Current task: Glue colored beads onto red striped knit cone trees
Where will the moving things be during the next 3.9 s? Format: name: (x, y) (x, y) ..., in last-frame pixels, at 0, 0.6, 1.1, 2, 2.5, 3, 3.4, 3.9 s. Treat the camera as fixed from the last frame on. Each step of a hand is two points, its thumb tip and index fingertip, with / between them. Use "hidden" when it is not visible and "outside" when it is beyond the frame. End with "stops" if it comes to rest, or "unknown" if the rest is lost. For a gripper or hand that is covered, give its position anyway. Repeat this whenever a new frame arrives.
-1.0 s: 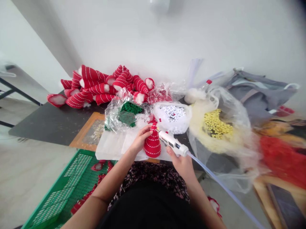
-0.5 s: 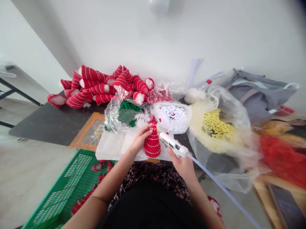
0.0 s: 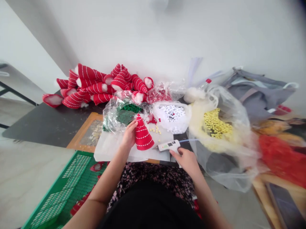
white hot glue gun: (170, 146) (161, 150) stops
small yellow bead: hidden hidden hidden hidden (156, 129) (149, 134) (143, 138) (143, 137)
right hand: (171, 151)/(178, 158) (161, 132)/(159, 133) (147, 128)/(145, 130) (153, 131)/(152, 132) (158, 131)/(156, 132) (153, 129)/(151, 131) (170, 120)/(167, 120) (155, 134)/(151, 133)

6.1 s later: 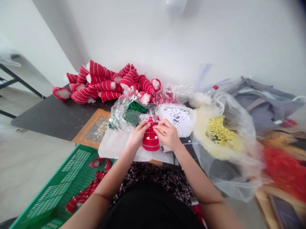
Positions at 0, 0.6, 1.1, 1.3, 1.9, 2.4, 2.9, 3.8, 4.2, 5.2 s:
red striped knit cone tree: hidden (151, 138) (151, 137) (150, 136) (149, 136) (149, 135) (149, 136) (144, 136) (150, 134) (150, 135)
small white bead: hidden hidden (156, 137) (153, 136) (152, 135) (153, 135) (151, 136) (145, 136) (152, 135) hidden
small green bead: hidden hidden hidden hidden hidden hidden hidden (147, 114) (157, 127) hidden
right hand: (154, 129)/(151, 130) (154, 130)/(151, 132) (158, 130)/(155, 132) (163, 135)/(161, 136) (169, 134)/(166, 133) (161, 137)/(159, 137) (161, 125)/(158, 124) (147, 116)/(145, 116) (156, 129)/(157, 129) (151, 130)/(155, 127)

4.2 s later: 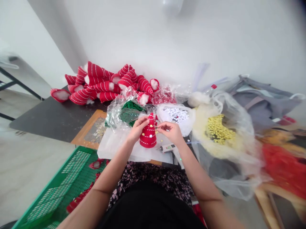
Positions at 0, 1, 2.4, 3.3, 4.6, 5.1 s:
red striped knit cone tree: (149, 134) (149, 135) (147, 134) (147, 133) (145, 123) (68, 164)
small white bead: (151, 135) hidden (149, 137) (150, 134) (146, 117) (66, 165)
left hand: (151, 121)/(151, 119) (150, 122)/(150, 121) (147, 124)/(146, 123) (147, 122)/(145, 121) (137, 106)/(139, 107) (52, 154)/(52, 149)
right hand: (155, 128)/(156, 129) (150, 130)/(154, 127) (148, 111)/(146, 108) (151, 113)/(149, 112) (153, 117)/(160, 126) (155, 131)/(157, 133)

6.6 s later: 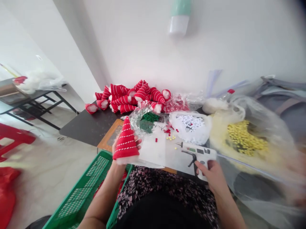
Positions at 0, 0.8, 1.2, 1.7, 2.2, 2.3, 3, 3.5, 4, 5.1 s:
white hot glue gun: (200, 155) (201, 154) (197, 155) (195, 164) (194, 164) (194, 164) (194, 160) (193, 161) (195, 157) (188, 162)
red striped knit cone tree: (126, 142) (171, 143) (170, 142) (171, 141) (170, 141) (170, 141) (169, 141) (169, 141) (169, 142) (172, 143)
left hand: (122, 133)/(132, 129) (168, 135)/(170, 137) (169, 136)/(168, 132) (172, 137)/(170, 133) (170, 137)/(169, 133) (170, 137)/(169, 133) (170, 137)/(169, 133) (169, 136)/(168, 133) (167, 137)/(168, 133) (175, 138)/(172, 135)
right hand: (194, 160)/(198, 165) (188, 157)/(185, 151) (188, 159)/(183, 156) (188, 168)/(187, 172) (188, 168)/(189, 175) (188, 168)/(189, 175) (187, 163)/(186, 163) (187, 164)/(186, 165) (189, 160)/(189, 168) (184, 165)/(184, 170)

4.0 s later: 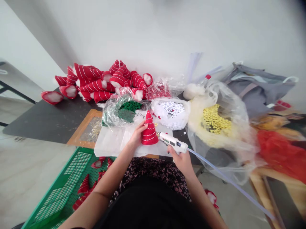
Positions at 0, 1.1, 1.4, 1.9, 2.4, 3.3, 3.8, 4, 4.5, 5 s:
white hot glue gun: (173, 143) (166, 150) (167, 151) (170, 143) (168, 143) (173, 141) (173, 139) (172, 139) (175, 137) (174, 136)
left hand: (148, 126)/(149, 121) (156, 126)/(153, 124) (155, 126)/(153, 124) (154, 126)/(153, 123) (154, 127)/(152, 123) (150, 128)/(150, 123) (151, 129)/(151, 123) (153, 130)/(152, 124) (152, 129)/(151, 123) (154, 131)/(154, 125)
right hand: (169, 145)/(169, 152) (164, 152)/(165, 155) (164, 152)/(166, 156) (166, 147)/(167, 147) (165, 146)/(165, 147) (169, 143)/(170, 150) (169, 142)/(170, 139) (167, 142)/(168, 139) (170, 140)/(171, 138) (168, 138)/(169, 138)

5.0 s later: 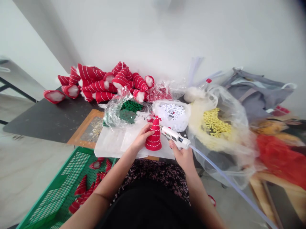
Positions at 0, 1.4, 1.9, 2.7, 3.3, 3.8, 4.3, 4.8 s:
white hot glue gun: (176, 138) (160, 146) stops
red striped knit cone tree: (154, 136) (144, 130) stops
small yellow bead: hidden (155, 127) (149, 125) (146, 123) (144, 122) (143, 122) (144, 122) hidden
left hand: (155, 133)/(155, 127) (142, 125)/(141, 121) (143, 126)/(142, 122) (143, 126)/(143, 122) (142, 126)/(141, 122) (141, 126)/(141, 122) (142, 126)/(141, 122) (144, 127)/(143, 123)
right hand: (169, 140)/(170, 140) (157, 128)/(155, 129) (149, 128)/(147, 126) (150, 124)/(150, 122) (150, 129)/(152, 126) (154, 126)/(153, 126) (156, 129)/(155, 132) (139, 135)/(140, 139)

